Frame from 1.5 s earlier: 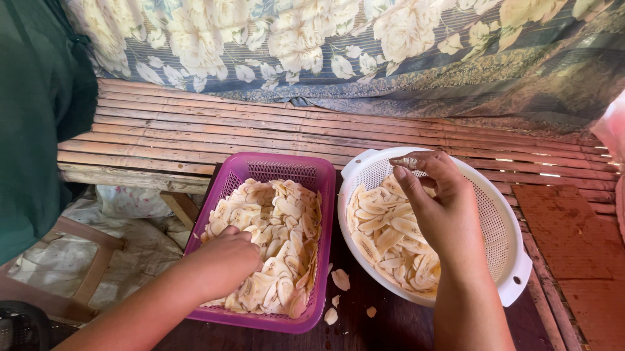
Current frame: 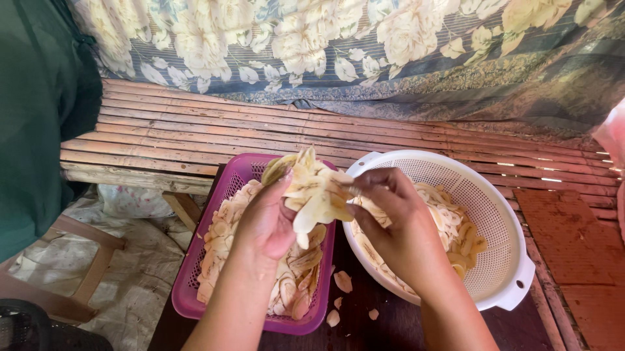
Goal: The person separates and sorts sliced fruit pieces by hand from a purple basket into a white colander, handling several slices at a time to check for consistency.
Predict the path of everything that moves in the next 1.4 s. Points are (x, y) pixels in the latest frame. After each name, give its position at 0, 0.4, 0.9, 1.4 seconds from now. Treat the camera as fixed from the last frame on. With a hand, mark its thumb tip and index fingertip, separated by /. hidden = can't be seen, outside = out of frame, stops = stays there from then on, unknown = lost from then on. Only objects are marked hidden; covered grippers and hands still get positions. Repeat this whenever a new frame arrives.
left hand: (289, 175)/(306, 166) (291, 177)/(305, 165) (299, 181)/(320, 172) (306, 195)/(315, 169)
right hand: (350, 214)/(348, 186) (327, 230)/(319, 212) (354, 200)/(351, 200) (358, 197)/(355, 195)

